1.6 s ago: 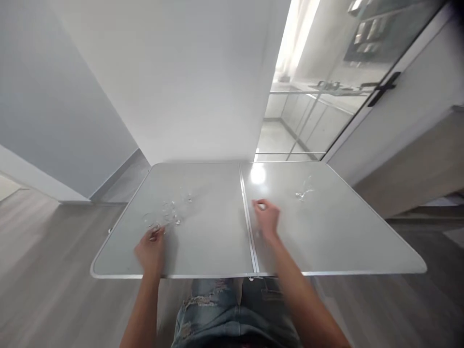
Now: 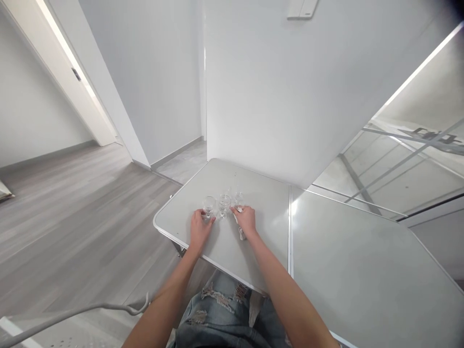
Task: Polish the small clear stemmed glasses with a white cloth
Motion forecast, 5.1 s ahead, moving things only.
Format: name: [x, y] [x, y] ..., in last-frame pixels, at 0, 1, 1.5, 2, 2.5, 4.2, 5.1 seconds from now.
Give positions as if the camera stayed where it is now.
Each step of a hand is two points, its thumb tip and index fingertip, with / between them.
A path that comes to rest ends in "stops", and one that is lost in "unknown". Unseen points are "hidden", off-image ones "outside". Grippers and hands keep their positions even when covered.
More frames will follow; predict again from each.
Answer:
white cloth: [239, 222] [323, 273] [319, 278] [317, 275] [318, 273] hidden [332, 285]
small clear stemmed glass: [221, 207] [221, 207] [221, 207] [221, 207] [223, 203] [281, 239] [285, 243]
left hand: [212, 217]/[207, 213] [263, 238]/[254, 245] [258, 224]/[255, 232] [239, 219]/[233, 215] [231, 210]/[218, 203] [284, 248]/[286, 234] [286, 257]/[289, 240]
right hand: [231, 206]/[232, 209] [322, 242]/[312, 247] [305, 246]/[300, 251] stops

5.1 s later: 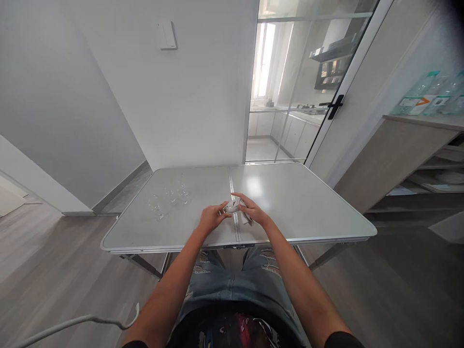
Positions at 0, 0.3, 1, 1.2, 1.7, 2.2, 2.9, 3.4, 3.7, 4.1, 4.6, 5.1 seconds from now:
left hand: [230, 215]/[229, 203] [228, 218]/[231, 212] [228, 214]/[228, 202] [229, 217]/[230, 206] [230, 214]/[229, 222] [233, 218]/[231, 204] [231, 218]/[229, 206] [226, 218]/[224, 206] [229, 218]/[227, 207] [232, 218]/[230, 207] stops
right hand: [238, 206]/[232, 196] [237, 216]/[228, 206] [236, 199]/[235, 193] [237, 204]/[232, 194] [242, 215]/[233, 207] [243, 203]/[237, 195] [241, 204]/[236, 194] [242, 200]/[236, 195] [240, 199]/[236, 194] [239, 200]/[234, 194] [240, 204]/[232, 198] [242, 199]/[235, 191]

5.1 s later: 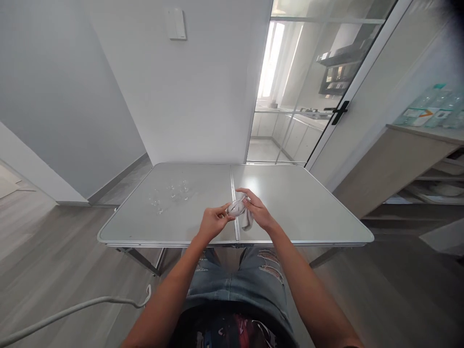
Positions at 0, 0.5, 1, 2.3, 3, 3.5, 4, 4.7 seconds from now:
white cloth: [242, 210] [243, 213] [245, 203] [229, 200] [234, 208] [230, 202] stops
small clear stemmed glass: [233, 208] [233, 213] [227, 208] [227, 206] [231, 217] [226, 208] stops
left hand: [235, 216]/[231, 206] [233, 216]/[232, 224] [229, 208]/[228, 202] [230, 215]/[230, 215] [236, 218]/[235, 225] [229, 216]/[230, 216] [231, 208]/[229, 215] [230, 209]/[228, 216]
right hand: [244, 199]/[236, 190] [244, 206]/[235, 199] [254, 195]/[257, 192] [227, 199]/[234, 195] [238, 207]/[233, 204] [227, 201]/[234, 196] [230, 202]/[231, 196] [231, 204]/[233, 196]

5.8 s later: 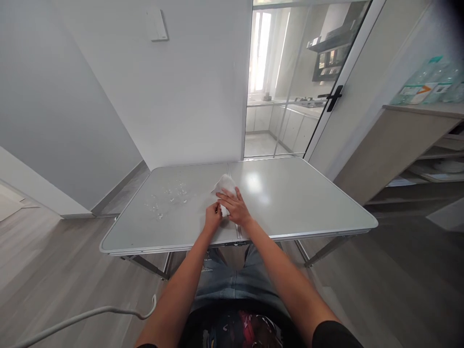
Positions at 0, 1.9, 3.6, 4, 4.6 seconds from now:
white cloth: [225, 190] [220, 207] [224, 206] [227, 201] [233, 194]
small clear stemmed glass: [220, 201] [209, 194] [204, 198] [200, 199] [208, 196]
left hand: [223, 205]/[223, 212] [218, 202]/[217, 205] [213, 199]/[215, 204] [209, 199]/[212, 201] [215, 200]/[217, 204]
right hand: [225, 211]/[217, 202] [228, 214]/[221, 211] [225, 210]/[221, 203] unknown

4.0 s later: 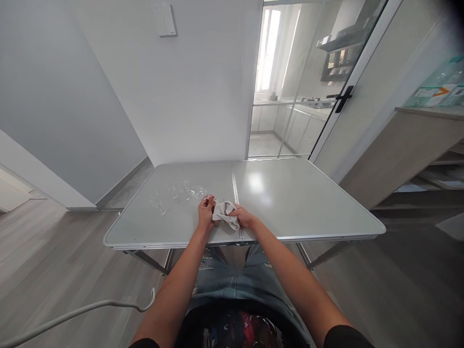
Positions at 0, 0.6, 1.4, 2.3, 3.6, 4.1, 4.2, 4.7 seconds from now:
white cloth: [230, 200] [236, 192] [229, 204] [242, 195] [225, 204] [218, 205] [216, 202] [219, 207]
small clear stemmed glass: [203, 196] [211, 194] [215, 193] [223, 199] [216, 195] [204, 197] stops
left hand: [212, 196]/[215, 199] [217, 198]/[220, 202] [222, 200]/[222, 206] [224, 201]/[226, 205] [222, 199]/[223, 201] [215, 197]/[214, 198] unknown

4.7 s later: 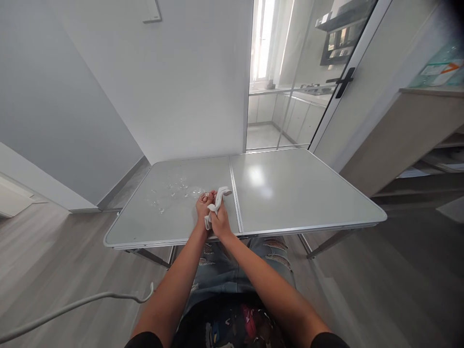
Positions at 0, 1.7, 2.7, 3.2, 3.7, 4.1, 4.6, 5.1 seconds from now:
white cloth: [217, 203] [235, 221] [243, 206] [260, 187] [258, 189] [260, 192] [259, 192] [252, 202]
small clear stemmed glass: [201, 194] [221, 194] [247, 181] [262, 167] [263, 169] [265, 175] [262, 174] [258, 174]
left hand: [212, 193]/[211, 193] [227, 199]/[222, 195] [228, 199]/[225, 194] [228, 196]/[227, 202] [227, 197]/[226, 204] [221, 197]/[222, 204] [170, 205]/[163, 208] [163, 201]/[156, 204]
right hand: [210, 210]/[211, 193] [228, 205]/[223, 202] [240, 186]/[239, 185] [260, 172]/[260, 173] [260, 174]/[261, 175] [260, 176]/[261, 177] [258, 178]/[262, 176] [261, 191]/[267, 189]

